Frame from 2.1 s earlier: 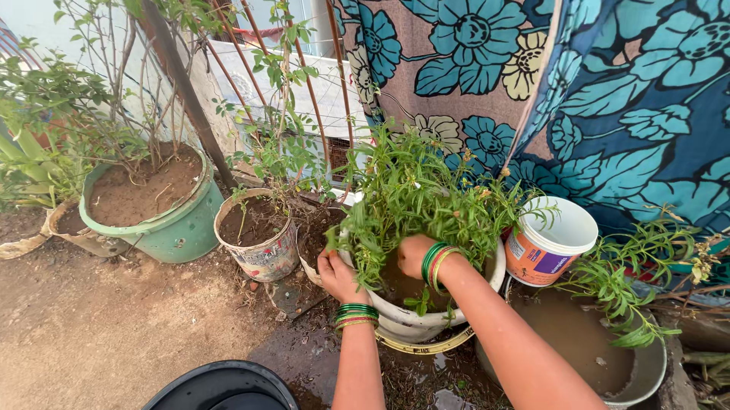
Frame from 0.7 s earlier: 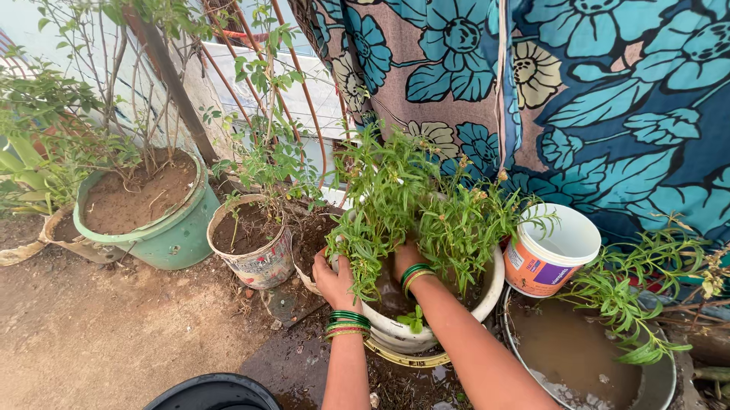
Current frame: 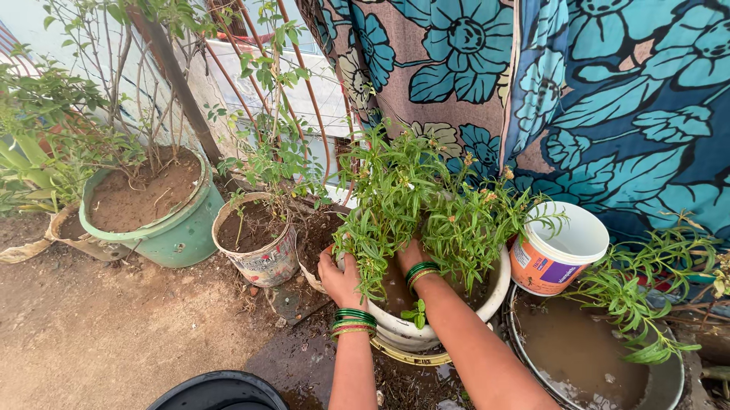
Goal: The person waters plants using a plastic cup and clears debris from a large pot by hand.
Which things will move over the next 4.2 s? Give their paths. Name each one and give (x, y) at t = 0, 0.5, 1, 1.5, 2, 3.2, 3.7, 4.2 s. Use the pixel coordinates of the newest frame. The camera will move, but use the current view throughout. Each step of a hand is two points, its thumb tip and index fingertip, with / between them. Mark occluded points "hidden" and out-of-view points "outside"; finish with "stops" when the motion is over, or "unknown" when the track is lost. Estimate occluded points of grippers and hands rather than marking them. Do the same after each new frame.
right hand: (400, 240)/(405, 242) (409, 250)/(403, 242) (404, 253)/(409, 245) (412, 253)/(410, 249) (410, 257)/(409, 255) (406, 286)/(406, 275) (421, 243)/(422, 236) (415, 238)/(414, 227)

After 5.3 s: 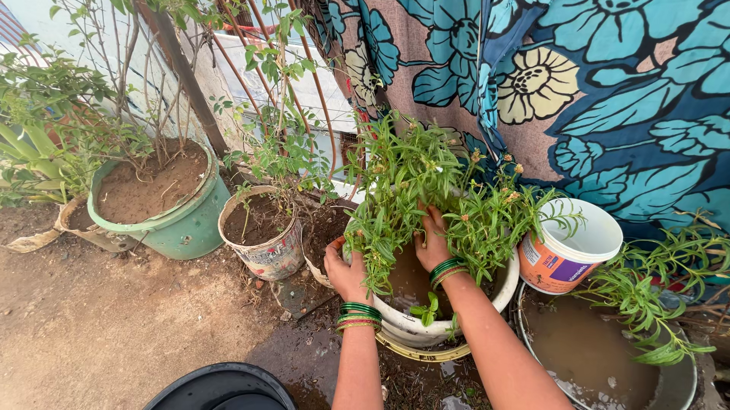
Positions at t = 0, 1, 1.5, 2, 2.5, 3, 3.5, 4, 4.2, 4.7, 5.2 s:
right hand: (419, 235)/(421, 206) (459, 302)/(455, 295) (445, 281)/(435, 273) (420, 194)/(409, 193) (394, 207)/(385, 197) (416, 202)/(399, 193) (428, 201)/(416, 189) (414, 202)/(405, 195) (414, 257)/(415, 251) (482, 320)/(477, 314) (408, 292)/(397, 282)

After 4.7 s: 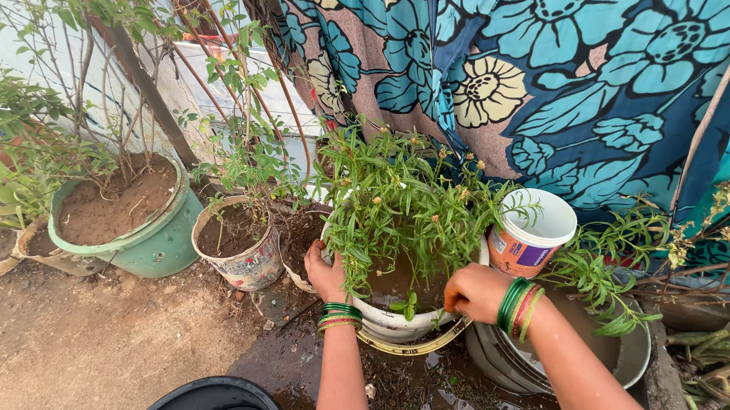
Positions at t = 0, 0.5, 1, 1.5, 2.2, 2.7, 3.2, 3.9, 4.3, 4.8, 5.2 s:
right hand: (452, 310)/(447, 305) (384, 291)/(373, 282) (390, 298)/(380, 297) (454, 296)/(449, 290) (435, 292)/(440, 276) (431, 289)/(439, 281) (419, 291)/(426, 286) (412, 270)/(408, 268) (405, 264)/(401, 258) (395, 267)/(388, 256) (380, 279)/(372, 276)

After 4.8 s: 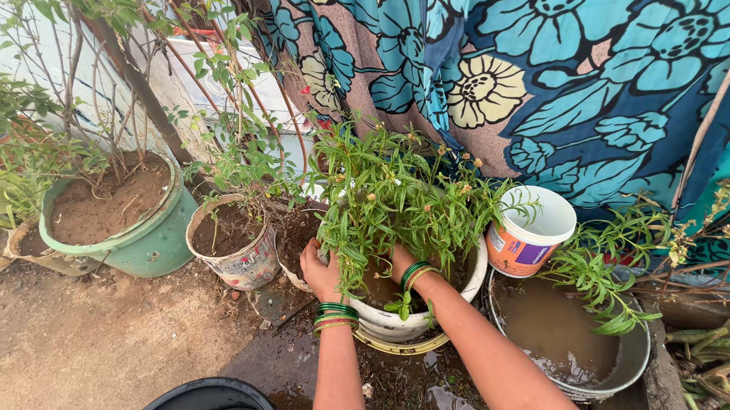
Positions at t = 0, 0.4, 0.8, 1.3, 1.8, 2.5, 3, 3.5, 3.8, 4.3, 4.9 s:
right hand: (392, 266)/(385, 255) (376, 278)/(368, 275) (372, 292)/(367, 291) (397, 261)/(399, 249) (397, 266)/(398, 259) (474, 298)/(465, 295) (419, 261)/(426, 259) (458, 278)/(463, 278) (462, 297)/(456, 290) (423, 263)/(427, 253) (418, 259)/(424, 248)

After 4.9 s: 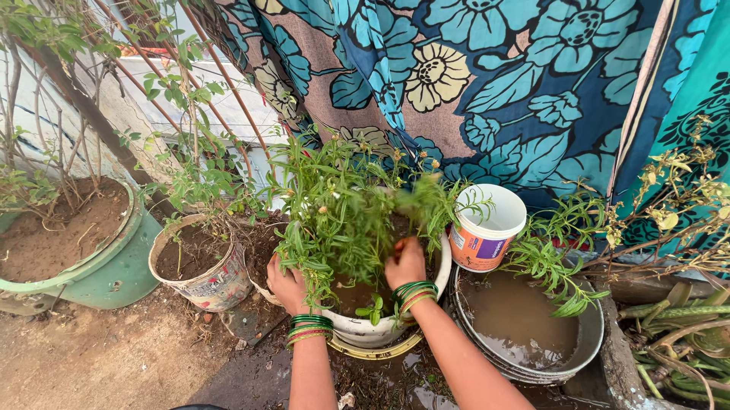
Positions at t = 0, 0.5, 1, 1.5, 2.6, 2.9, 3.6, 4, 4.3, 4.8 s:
leafy green plant stems with dried flower heads: (411, 207) (405, 207) (398, 207) (426, 209) (422, 208) (420, 206) stops
left hand: (291, 261)/(283, 251) (286, 265)/(278, 253) (288, 264)/(279, 254) (289, 262)/(279, 254) (383, 252)/(380, 242) (385, 254)/(382, 239) (385, 254)/(384, 245) (386, 251)/(385, 238) (362, 221)/(359, 222) (376, 265)/(365, 252)
right hand: (389, 261)/(394, 249) (400, 252)/(398, 253) (373, 293)/(388, 294) (398, 257)/(400, 235) (410, 255)/(414, 242) (408, 255)/(412, 241) (394, 250)/(399, 248) (398, 249)/(400, 248) stops

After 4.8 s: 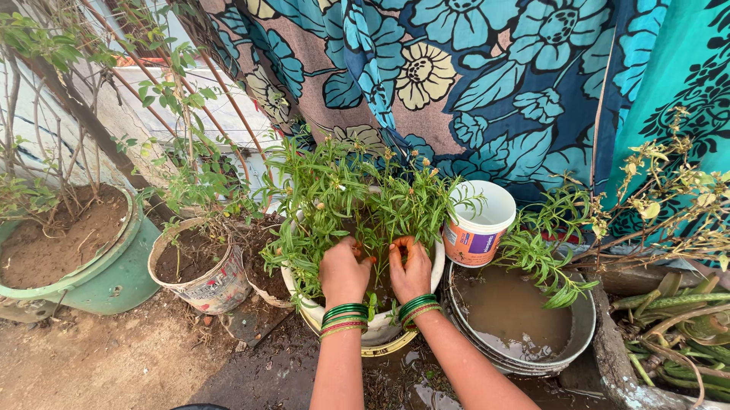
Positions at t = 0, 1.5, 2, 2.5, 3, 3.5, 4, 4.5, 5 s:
leafy green plant stems with dried flower heads: (408, 205) (403, 211) (400, 213) (393, 223) (430, 208) (401, 213) (412, 206) (431, 205) (412, 205)
left hand: (369, 262)/(359, 250) (371, 255)/(366, 253) (378, 282)/(349, 253) (357, 278)/(343, 264) (381, 281)/(372, 263) (376, 275)/(366, 269) (371, 269)/(364, 264) (374, 269)/(364, 258) (362, 254)/(353, 258)
right hand: (395, 246)/(398, 246) (407, 246)/(397, 253) (408, 247)/(398, 247) (377, 264)/(376, 262) (415, 245)/(419, 225) (402, 252)/(392, 253) (391, 255)/(393, 236) (399, 244)/(415, 243) (398, 250)/(397, 248)

